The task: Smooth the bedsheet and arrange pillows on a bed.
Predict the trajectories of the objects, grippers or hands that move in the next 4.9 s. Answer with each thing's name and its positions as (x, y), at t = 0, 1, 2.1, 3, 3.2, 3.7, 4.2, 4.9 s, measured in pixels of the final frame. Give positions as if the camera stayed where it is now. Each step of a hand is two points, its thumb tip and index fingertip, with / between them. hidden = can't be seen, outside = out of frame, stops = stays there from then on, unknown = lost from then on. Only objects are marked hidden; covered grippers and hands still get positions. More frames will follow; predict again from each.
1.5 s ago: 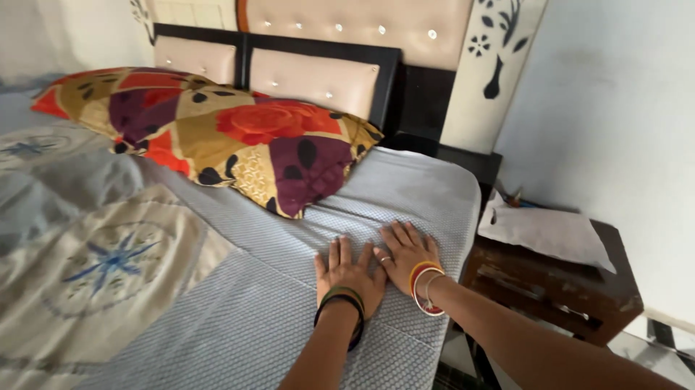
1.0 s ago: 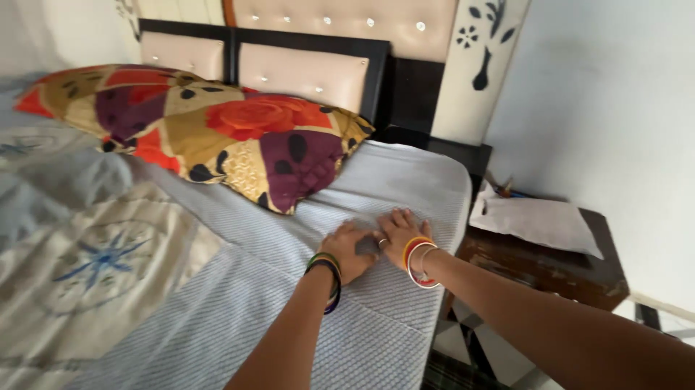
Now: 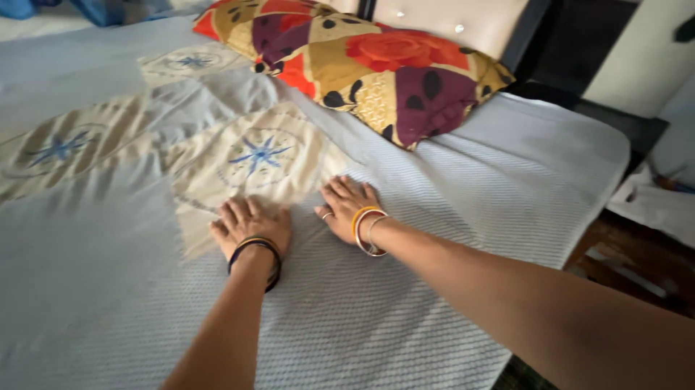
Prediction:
grey-blue patchwork bedsheet: (291, 206) (330, 193) (326, 194) (380, 189) (377, 186) (384, 176) (428, 185) (401, 199)
left hand: (283, 208)/(246, 196) (477, 211)/(457, 183) (476, 282)/(473, 243) (483, 194)/(458, 164) (498, 194)/(468, 168) (522, 186)/(504, 163) (511, 176)/(518, 174) (520, 165)/(521, 160)
right hand: (318, 209)/(324, 184) (478, 197)/(483, 175) (485, 276)/(490, 243) (528, 198)/(550, 168) (519, 197)/(524, 173) (524, 183)/(529, 161) (530, 186)/(534, 166) (529, 163)/(532, 143)

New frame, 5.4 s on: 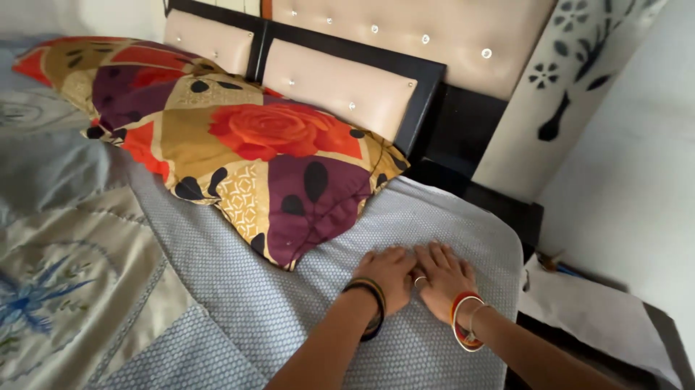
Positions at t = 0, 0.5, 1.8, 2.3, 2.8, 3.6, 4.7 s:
grey-blue patchwork bedsheet: (233, 303) (322, 283) (427, 255) (431, 252) (435, 259) (427, 264) (431, 269)
left hand: (408, 280)/(410, 261) (419, 243)/(418, 221) (419, 202)/(397, 193) (431, 178)/(419, 167) (428, 178)/(422, 171) (433, 187)/(422, 187) (440, 205)/(440, 185)
right hand: (419, 275)/(421, 245) (421, 238)/(419, 214) (434, 206)/(442, 201) (442, 181)/(449, 187) (441, 182)/(455, 182) (448, 203)/(459, 198) (441, 210)/(454, 217)

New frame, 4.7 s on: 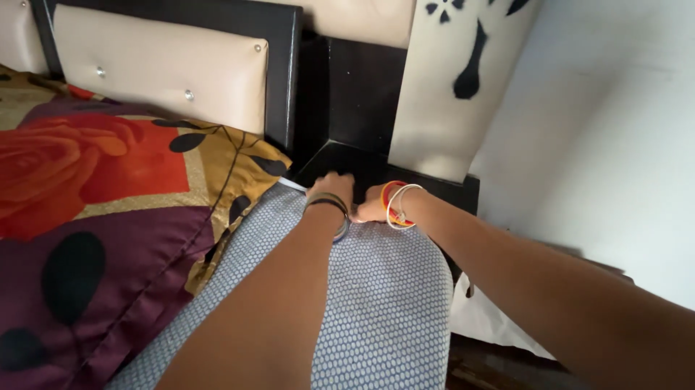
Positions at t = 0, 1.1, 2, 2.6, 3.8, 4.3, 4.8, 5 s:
grey-blue patchwork bedsheet: (353, 298) (362, 305) (358, 302) (368, 315) (322, 251) (266, 322) outside outside
left hand: (350, 212)/(348, 183) (366, 201)/(343, 198) (375, 209)/(365, 212) (394, 220)/(364, 213) (425, 220)/(422, 217) (362, 228)/(349, 218) (243, 282)/(207, 251) (251, 275)/(242, 241)
right hand: (353, 218)/(375, 220) (361, 231)/(377, 220) (405, 231)/(407, 217) (378, 241)/(393, 248) (389, 242)/(403, 229) (383, 253)/(400, 220) (251, 294)/(251, 250) (258, 293)/(248, 257)

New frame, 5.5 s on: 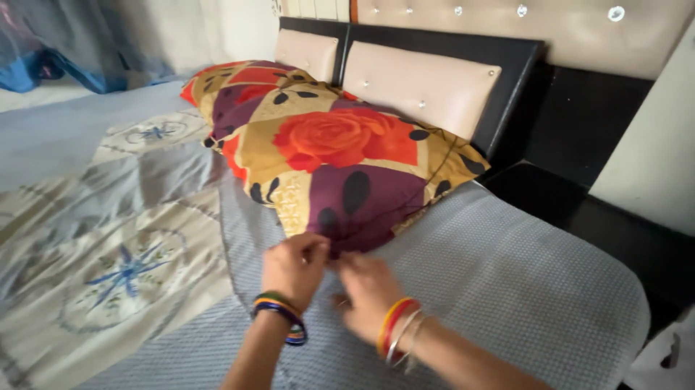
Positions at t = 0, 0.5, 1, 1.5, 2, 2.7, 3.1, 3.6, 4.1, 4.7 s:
grey-blue patchwork bedsheet: (228, 282) (134, 306) (68, 327) (34, 320) (26, 329) (81, 312) (121, 303) (163, 259) stops
red rose patchwork pillow: (337, 163) (337, 163) (337, 163) (337, 163) (337, 163) (337, 163) (337, 163) (338, 158) (344, 151) (341, 167)
left hand: (322, 244)/(322, 240) (262, 320)/(251, 300) (59, 358)/(54, 333) outside (15, 371)/(15, 338) outside/(88, 365) (196, 370)/(184, 312) (316, 231)/(305, 236) (278, 208)/(273, 211) (289, 194)/(273, 199)
right hand: (336, 301)/(332, 262) (212, 281)/(216, 254) (113, 351)/(119, 305) outside/(26, 378) outside/(36, 359) outside outside/(200, 331) (364, 248)/(354, 193) (371, 185)/(359, 181) (344, 202)/(344, 201)

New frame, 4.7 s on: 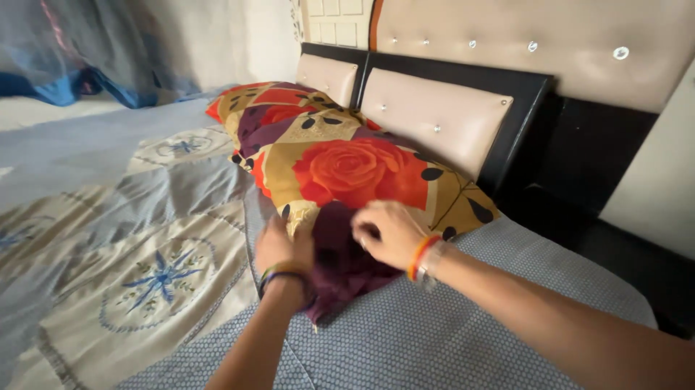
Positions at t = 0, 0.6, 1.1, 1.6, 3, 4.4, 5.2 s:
red rose patchwork pillow: (358, 195) (338, 208) (356, 197) (368, 188) (371, 193) (375, 197) (376, 202)
left hand: (307, 223)/(291, 227) (343, 236)/(314, 215) (332, 245)/(291, 245) (344, 175)/(328, 159) (351, 150)/(338, 144) (324, 149)/(292, 146) (322, 150)/(307, 142)
right hand: (361, 236)/(361, 234) (343, 236)/(350, 201) (403, 209)/(429, 190) (340, 163)/(336, 144) (351, 155)/(348, 141) (350, 135)/(363, 124) (353, 143)/(356, 139)

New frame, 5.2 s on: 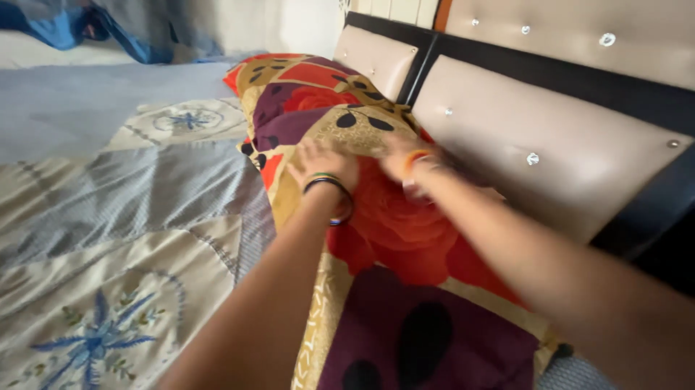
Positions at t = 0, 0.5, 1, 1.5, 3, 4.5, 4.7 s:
grey-blue patchwork bedsheet: (130, 255) (130, 255) (130, 255) (130, 255) (103, 296) (64, 323) (77, 310)
red rose patchwork pillow: (396, 238) (383, 242) (387, 237) (401, 240) (398, 234) stops
left hand: (336, 156)/(317, 141) (320, 198)/(290, 190) (311, 179)/(284, 179) (338, 185)/(302, 168) (267, 256)/(265, 245) outside/(196, 333) (199, 356)/(217, 325)
right hand: (380, 154)/(385, 148) (265, 122)/(246, 108) (211, 153)/(197, 128) (330, 250)/(329, 231) (222, 211)/(230, 200) (205, 364)/(211, 314) outside/(235, 352)

